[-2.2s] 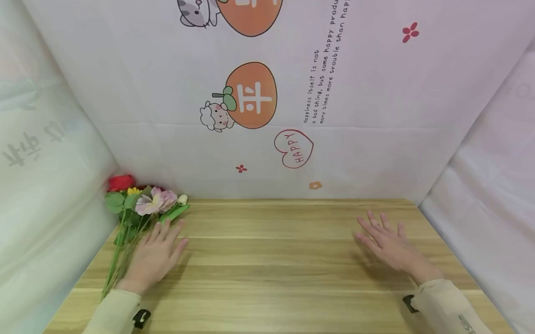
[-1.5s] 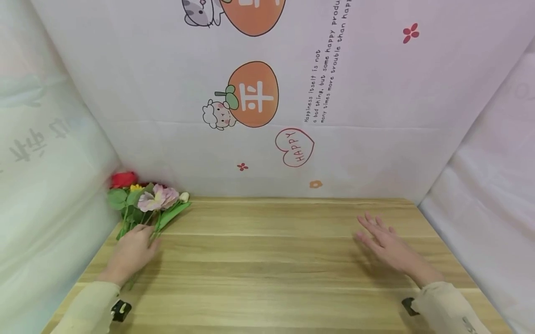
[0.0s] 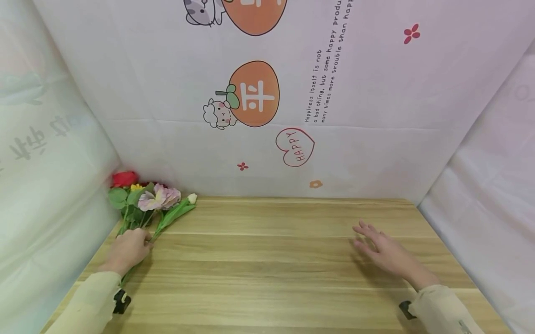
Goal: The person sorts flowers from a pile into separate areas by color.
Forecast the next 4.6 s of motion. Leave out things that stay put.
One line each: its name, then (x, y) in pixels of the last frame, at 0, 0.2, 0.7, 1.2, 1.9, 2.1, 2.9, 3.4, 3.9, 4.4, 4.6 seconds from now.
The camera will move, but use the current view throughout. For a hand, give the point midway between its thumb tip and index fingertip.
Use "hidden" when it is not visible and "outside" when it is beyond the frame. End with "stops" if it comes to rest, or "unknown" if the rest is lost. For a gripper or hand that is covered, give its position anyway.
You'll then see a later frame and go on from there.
white tulip: (167, 221) (167, 221) (171, 216) (186, 203) (216, 199) (224, 197) (265, 195) (270, 195) (274, 200) (279, 202) (282, 202)
left hand: (157, 246) (158, 246) (163, 236) (187, 226) (219, 223) (229, 222) (273, 219) (281, 215) (283, 213) (287, 214) (287, 217)
right hand: (360, 235) (360, 236) (358, 235) (350, 237) (328, 246) (323, 249) (284, 262) (279, 262) (281, 253) (283, 250) (289, 249)

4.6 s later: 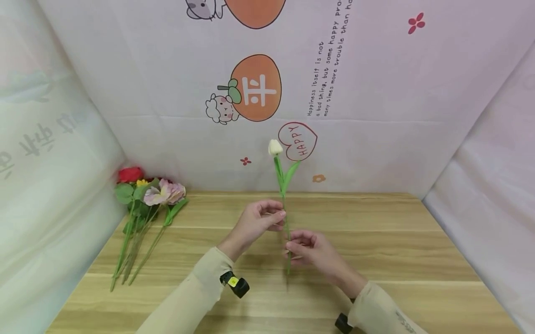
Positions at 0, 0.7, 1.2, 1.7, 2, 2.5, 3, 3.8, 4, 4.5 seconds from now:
white tulip: (284, 197) (342, 191) (368, 202) (384, 211) (389, 216) (395, 228) stops
left hand: (290, 212) (255, 221) (211, 228) (187, 231) (181, 234) (169, 239) (159, 241) (150, 240) (152, 239) (147, 237)
right hand: (291, 243) (348, 241) (386, 246) (405, 252) (407, 254) (412, 258) (414, 257) (416, 257) (414, 256) (399, 247)

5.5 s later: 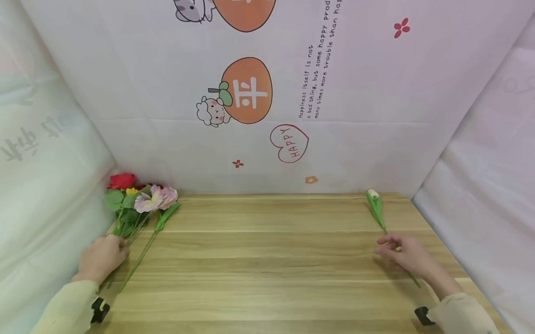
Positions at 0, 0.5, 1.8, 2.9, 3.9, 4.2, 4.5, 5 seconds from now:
pink flower stem: (146, 214) (147, 214) (151, 215) (149, 195) (156, 174) (162, 170) (161, 169) (181, 167)
left hand: (131, 249) (127, 252) (136, 245) (143, 241) (158, 223) (168, 216) (178, 213) (199, 211)
right hand: (382, 247) (382, 249) (379, 248) (378, 250) (375, 248) (374, 247) (372, 247) (368, 248)

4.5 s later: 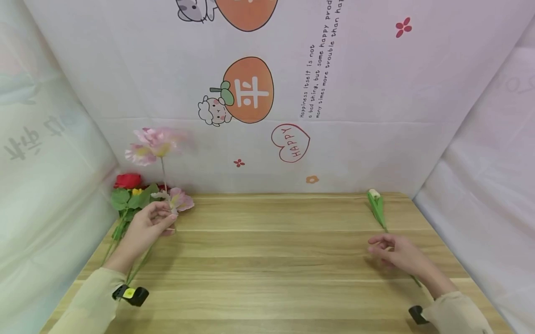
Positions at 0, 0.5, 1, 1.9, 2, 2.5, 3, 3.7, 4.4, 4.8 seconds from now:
pink flower stem: (163, 168) (182, 166) (201, 167) (249, 170) (253, 172) (273, 176) (279, 179) (280, 184) (302, 189) (320, 194)
left hand: (179, 212) (200, 210) (217, 207) (259, 210) (262, 211) (282, 213) (288, 211) (290, 211) (274, 217) (255, 218)
right hand: (373, 247) (369, 248) (362, 247) (320, 246) (314, 246) (286, 253) (284, 253) (286, 248) (312, 243) (335, 244)

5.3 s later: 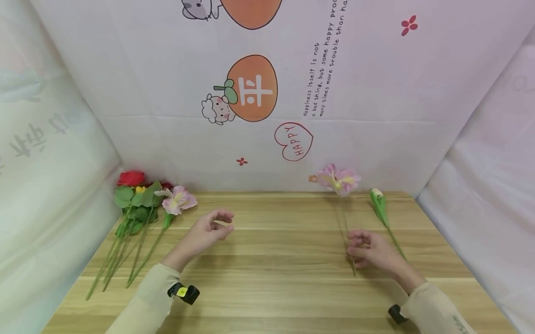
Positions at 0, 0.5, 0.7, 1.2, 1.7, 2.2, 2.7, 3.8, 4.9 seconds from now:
pink flower stem: (339, 200) (342, 206) (343, 208) (343, 209) (343, 211) (339, 211) stops
left hand: (239, 223) (226, 224) (220, 226) (204, 226) (191, 231) (181, 235) (160, 233) (122, 243) (120, 242)

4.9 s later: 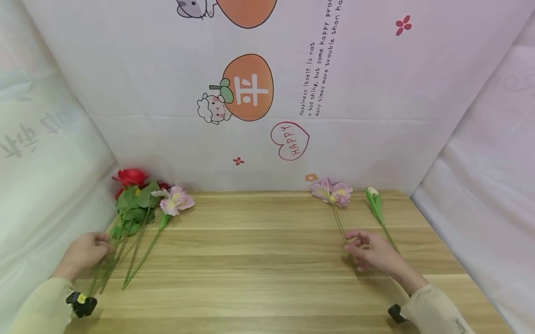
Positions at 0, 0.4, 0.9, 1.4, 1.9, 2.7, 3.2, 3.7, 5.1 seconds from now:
red rose: (129, 195) (125, 188) (124, 181) (135, 173) (155, 170) (181, 168) (197, 165) (216, 167) (260, 179)
left hand: (115, 243) (114, 238) (119, 231) (132, 223) (152, 218) (178, 217) (195, 214) (213, 215) (273, 222)

